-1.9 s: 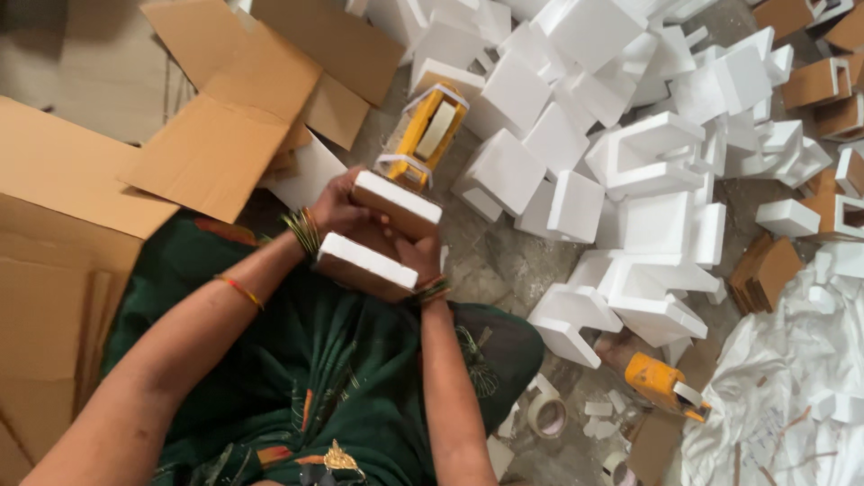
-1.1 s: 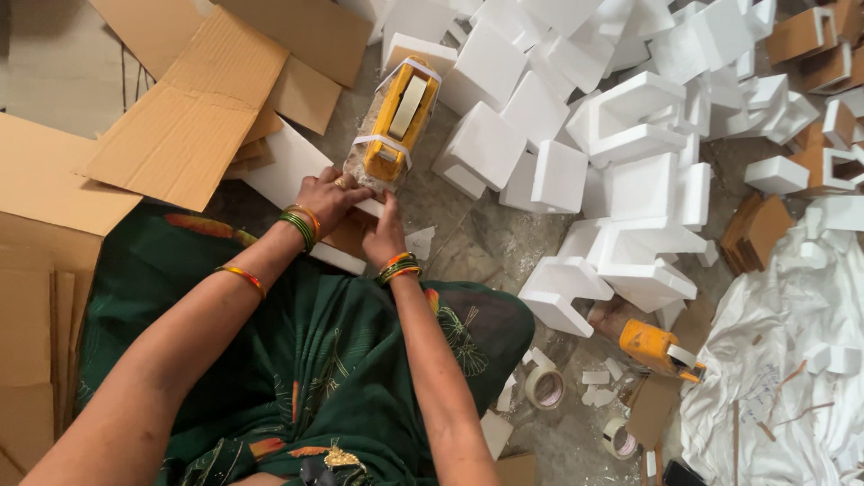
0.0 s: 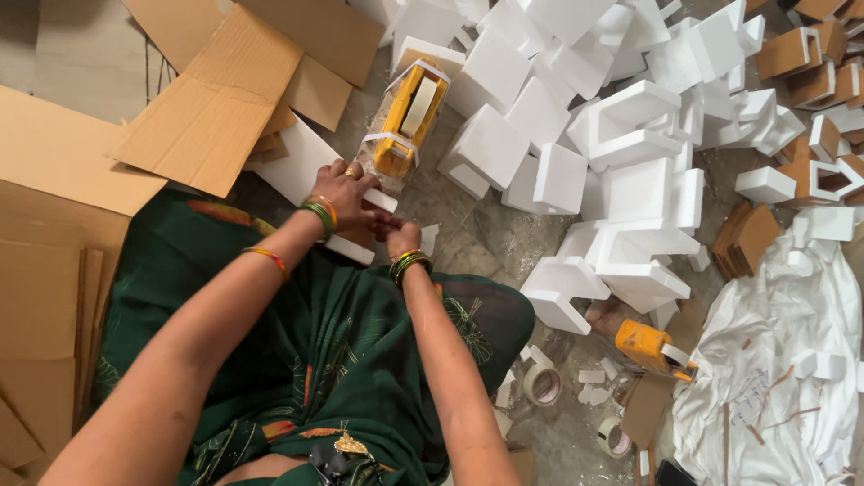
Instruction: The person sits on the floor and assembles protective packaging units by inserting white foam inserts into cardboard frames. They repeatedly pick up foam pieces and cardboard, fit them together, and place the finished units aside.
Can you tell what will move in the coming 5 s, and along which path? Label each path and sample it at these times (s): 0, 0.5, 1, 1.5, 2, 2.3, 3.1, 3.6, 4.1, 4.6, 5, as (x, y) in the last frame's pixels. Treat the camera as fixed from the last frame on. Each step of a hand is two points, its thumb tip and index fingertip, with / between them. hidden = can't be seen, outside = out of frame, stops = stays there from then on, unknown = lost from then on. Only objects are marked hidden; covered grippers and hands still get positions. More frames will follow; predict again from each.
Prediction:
U-shaped foam insert clad in cardboard: (355, 224) (356, 227) (363, 234) (372, 223) (374, 221) (366, 223) (360, 228) (374, 238) (371, 240) (382, 213) (365, 209)
left hand: (379, 217)/(374, 186) (376, 219)/(370, 187) (363, 202)/(369, 187) (365, 196)/(377, 172) (362, 199)/(374, 180) (359, 197)/(372, 181) (364, 207)/(369, 181) (366, 209)/(365, 178) (362, 225)/(366, 203) (354, 225)/(351, 174) (345, 205)/(332, 177)
right hand: (375, 223)/(375, 218) (392, 173)/(391, 177) (390, 219)/(389, 222) (391, 224)/(415, 189) (418, 132)/(416, 134) (385, 193)/(381, 190) (392, 189)/(394, 189) (374, 192)/(387, 193) (403, 194)/(407, 197) (405, 179)/(399, 148) (427, 126)/(424, 118)

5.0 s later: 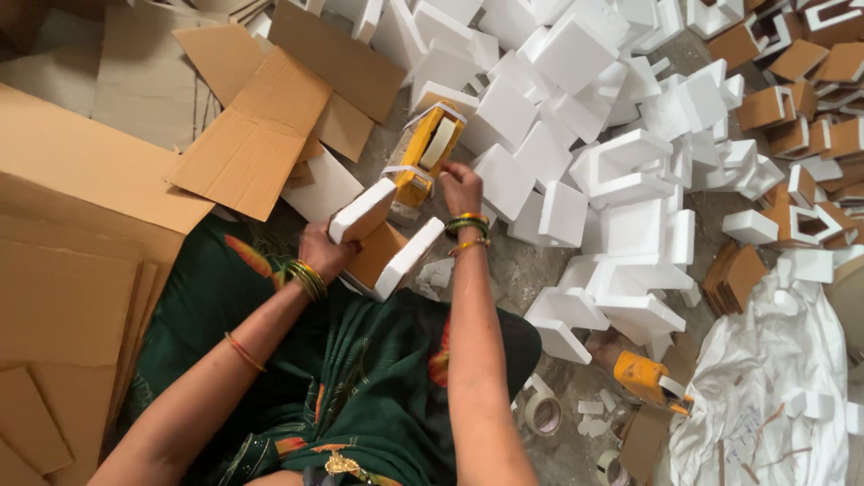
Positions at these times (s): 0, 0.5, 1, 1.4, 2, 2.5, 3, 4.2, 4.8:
U-shaped foam insert clad in cardboard: (381, 247) (386, 240) (389, 231) (400, 233) (396, 227) (396, 233) (392, 251) (394, 340) (398, 349)
left hand: (362, 243)/(351, 216) (359, 244)/(353, 205) (361, 232)/(349, 198) (373, 230)/(357, 202) (371, 233)/(361, 218) (367, 241)/(357, 207) (362, 264)/(348, 225) (356, 305)/(368, 276) (366, 279)/(374, 271)
right hand: (442, 172)/(439, 165) (421, 162)/(427, 167) (356, 286)/(356, 281) (358, 281)/(358, 276) (375, 260)/(388, 254) (457, 210)/(432, 207) (418, 193)/(406, 200) (417, 282)/(396, 277) (404, 307)/(391, 299)

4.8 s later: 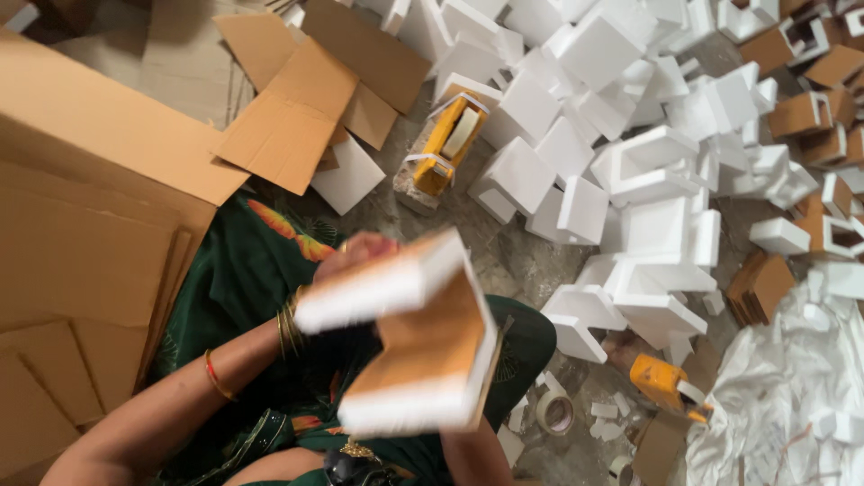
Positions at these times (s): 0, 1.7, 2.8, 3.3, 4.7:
flat brown cardboard strip: (289, 116) (206, 63) (384, 239) (404, 206) (379, 245)
white U-shaped foam insert: (513, 180) (513, 180) (513, 180) (525, 229) (415, 250)
left hand: (385, 263)/(392, 256) (181, 97)/(144, 67) (367, 208)/(393, 254) (365, 181)/(364, 193) (384, 257)/(378, 253)
right hand: (419, 297)/(406, 289) (444, 232)/(451, 232) (513, 198)/(529, 177) (572, 222)/(577, 220) (428, 246)/(450, 228)

